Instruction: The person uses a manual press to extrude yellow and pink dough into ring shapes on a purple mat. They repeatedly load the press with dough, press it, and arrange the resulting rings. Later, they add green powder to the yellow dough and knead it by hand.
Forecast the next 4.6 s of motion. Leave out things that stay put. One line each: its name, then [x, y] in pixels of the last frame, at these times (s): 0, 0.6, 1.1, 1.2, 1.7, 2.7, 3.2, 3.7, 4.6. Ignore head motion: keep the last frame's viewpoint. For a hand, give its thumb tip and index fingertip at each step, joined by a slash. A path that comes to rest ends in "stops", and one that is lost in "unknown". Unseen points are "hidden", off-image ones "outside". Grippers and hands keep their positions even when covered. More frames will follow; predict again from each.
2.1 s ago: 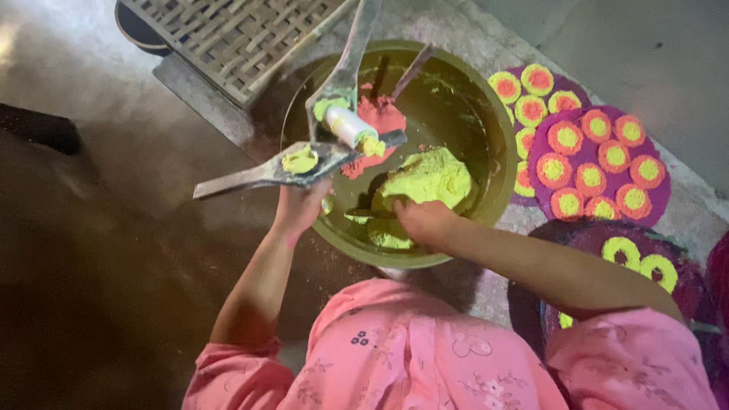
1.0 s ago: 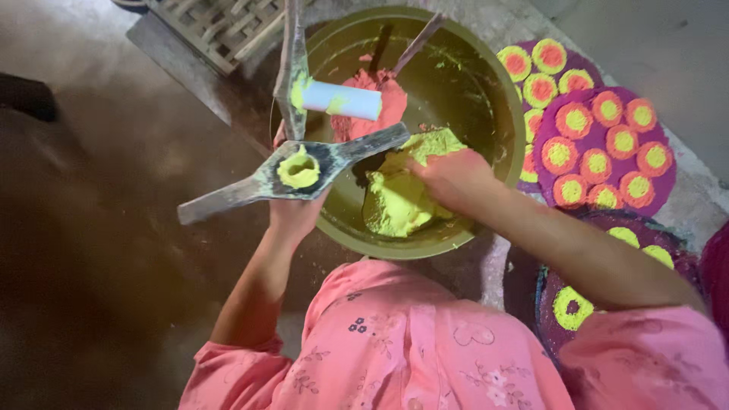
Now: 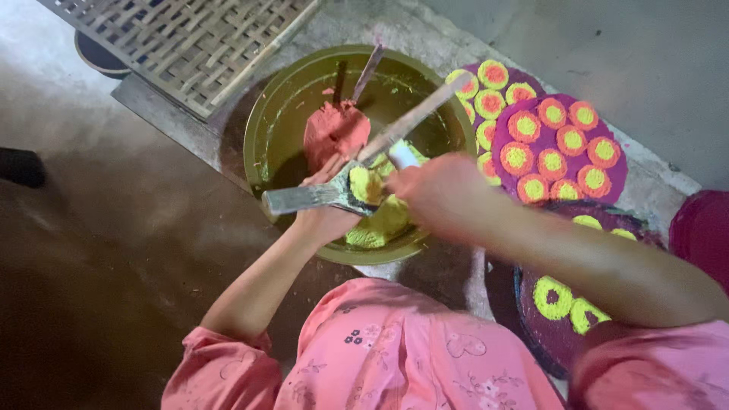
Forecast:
wooden press for yellow dough: [359, 177] [335, 173] [323, 158] [326, 154] [292, 135] [281, 110] [385, 241] [508, 339] outside
flat spatula for yellow dough: [387, 186] [377, 185] [366, 168] [360, 172] [332, 135] [358, 209] [363, 209] stops
left hand: [371, 203]/[368, 165] [351, 199]/[341, 156] [325, 170]/[315, 130] [334, 174]/[322, 132] [322, 148]/[300, 111] [301, 154]/[303, 139] [400, 262]/[393, 222] [483, 341]/[490, 316] [506, 307]/[492, 260]
right hand: [412, 202]/[410, 189] [434, 201]/[403, 179] [452, 179]/[419, 165] [422, 182]/[391, 163] [395, 175]/[375, 137] [372, 193]/[360, 172] [480, 258]/[492, 205] [543, 378]/[580, 382] outside

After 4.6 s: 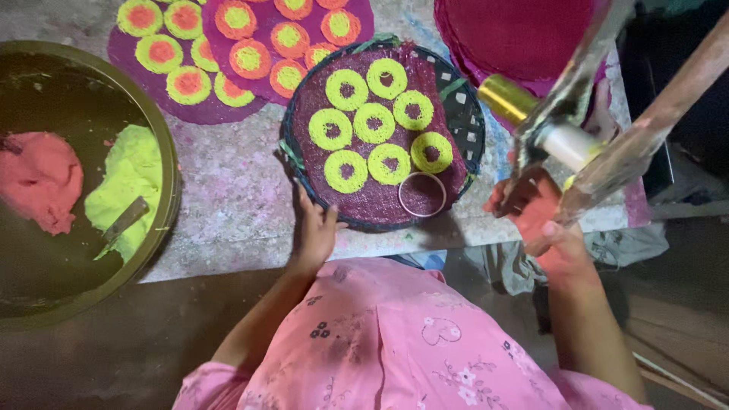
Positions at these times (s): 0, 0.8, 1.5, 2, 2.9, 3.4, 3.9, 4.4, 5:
wooden press for yellow dough: [569, 146] [379, 195] [359, 174] [346, 165] [538, 170] [535, 169] [523, 162] stops
wooden press for pink dough: hidden [600, 137] [600, 137] [600, 137] [600, 137] [600, 137] [600, 137] [600, 137] [536, 100]
thin ring mold: [421, 195] [421, 195] [421, 195] [421, 195] [337, 195] [278, 220] stops
left hand: [333, 206]/[294, 175] [247, 132]/[305, 81] [263, 132]/[271, 126] [242, 111]/[258, 112] [359, 217]/[309, 175] [301, 230]/[253, 204] [360, 245]/[364, 224] [341, 229]/[345, 212] [351, 165]/[335, 127]
right hand: [543, 231]/[510, 165] [444, 196]/[418, 227] [399, 175]/[424, 222] [380, 176]/[396, 206] [579, 219]/[505, 210] [515, 206]/[554, 206] [549, 195]/[573, 187] [587, 172]/[631, 165] [552, 143]/[533, 151]

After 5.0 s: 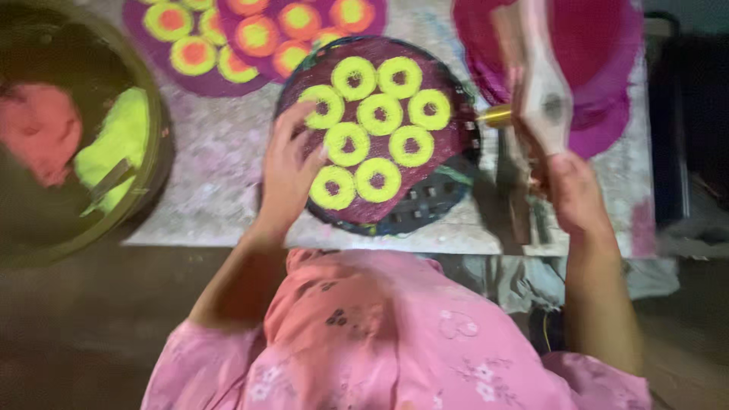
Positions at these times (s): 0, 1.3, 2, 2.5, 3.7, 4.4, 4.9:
wooden press for pink dough: [541, 108] [300, 141] [68, 344] outside outside outside outside
flat spatula for pink dough: outside outside outside outside outside outside [21, 112]
round woven tray with purple mat: [378, 134] [361, 128] stops
left hand: [329, 151]/[318, 110] [209, 93]/[241, 81] [89, 312]/[98, 293] [35, 222]/[58, 193] outside outside outside
right hand: [550, 155]/[531, 163] [346, 160]/[340, 163] [92, 314]/[133, 286] [6, 73]/outside outside [45, 110]/[55, 98] [51, 117]/[59, 112]

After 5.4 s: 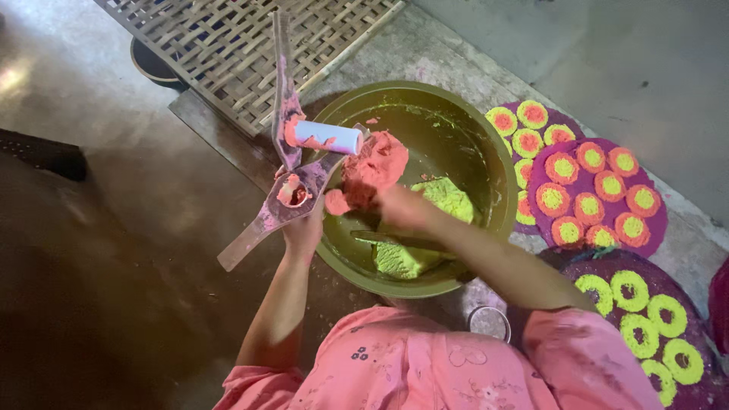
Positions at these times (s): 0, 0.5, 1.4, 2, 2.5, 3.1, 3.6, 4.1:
wooden press for pink dough: [293, 171] [297, 168] [371, 188] [358, 188] [358, 189] [367, 198] [368, 182] [334, 151]
flat spatula for pink dough: [370, 203] [396, 144] [439, 209] [424, 188] [419, 204] [450, 202] [451, 201] [385, 180]
left hand: [320, 185]/[308, 173] [322, 185]/[311, 171] [388, 203]/[382, 167] [378, 209]/[366, 187] [375, 209]/[369, 185] [383, 211]/[376, 181] [385, 199]/[381, 161] [354, 164]/[333, 135]
right hand: [385, 210]/[377, 205] [405, 169]/[404, 162] [461, 215]/[449, 215] [483, 202]/[460, 192] [451, 217]/[443, 207] [430, 223]/[423, 208] [426, 213]/[419, 198] [413, 218]/[391, 179]

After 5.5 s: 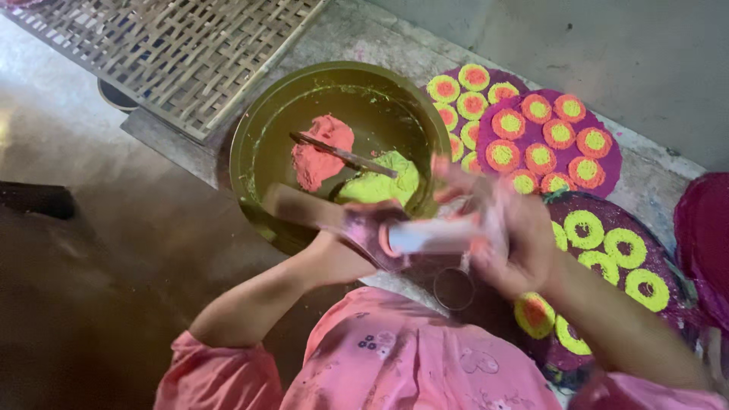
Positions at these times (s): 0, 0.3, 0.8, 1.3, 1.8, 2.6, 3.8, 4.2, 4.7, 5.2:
wooden press for pink dough: [404, 237] [484, 300] [655, 301] outside [626, 332] [595, 278] outside [627, 316] [621, 287] [654, 313]
round woven tray with purple mat: [598, 285] [598, 285] [598, 285] [560, 274] [610, 275] [610, 275] [564, 271] [581, 274] stops
left hand: [406, 264]/[407, 230] [469, 329]/[494, 278] [510, 266]/[504, 223] [477, 238]/[484, 214] [566, 208]/[626, 210] [538, 186]/[547, 197] [484, 248]/[491, 208] [584, 206]/[643, 215] [576, 200]/[590, 214] [619, 211]/[638, 225]
right hand: [478, 253]/[462, 198] [501, 320]/[513, 282] [643, 388]/[606, 318] outside/[688, 361] [684, 370]/[595, 352] [622, 312]/[602, 352] [709, 399]/[674, 340] [671, 354]/[605, 350] [651, 326]/[625, 359] [689, 354]/[632, 365]

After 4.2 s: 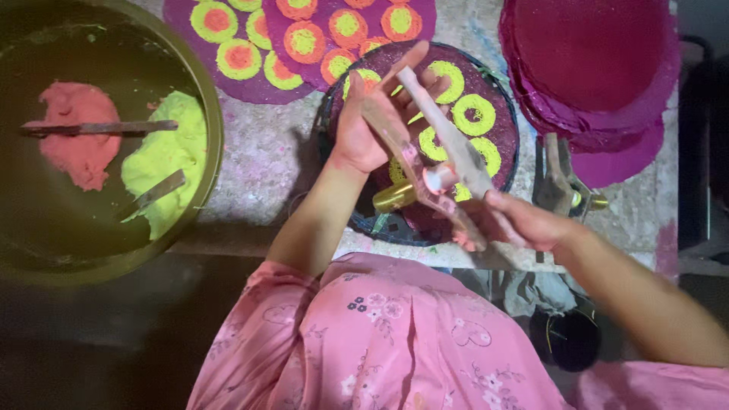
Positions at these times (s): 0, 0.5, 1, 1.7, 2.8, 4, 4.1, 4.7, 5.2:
wooden press for pink dough: [444, 173] [442, 142] [467, 157] [491, 162] [510, 121] [438, 72] [427, 73] [469, 45] [469, 52]
left hand: [350, 77]/[416, 59] [369, 68]/[387, 78] [393, 65]/[418, 72] [426, 86]/[442, 99] [455, 32]/[470, 49] outside/[379, 3] outside/[373, 8] outside outside
right hand: [494, 188]/[454, 206] [476, 169]/[473, 206] [508, 180]/[477, 210] [523, 187]/[513, 221] [539, 147]/[520, 180] [464, 91]/[457, 106] [455, 90]/[449, 103] [498, 72]/[486, 109] [492, 69]/[490, 89]

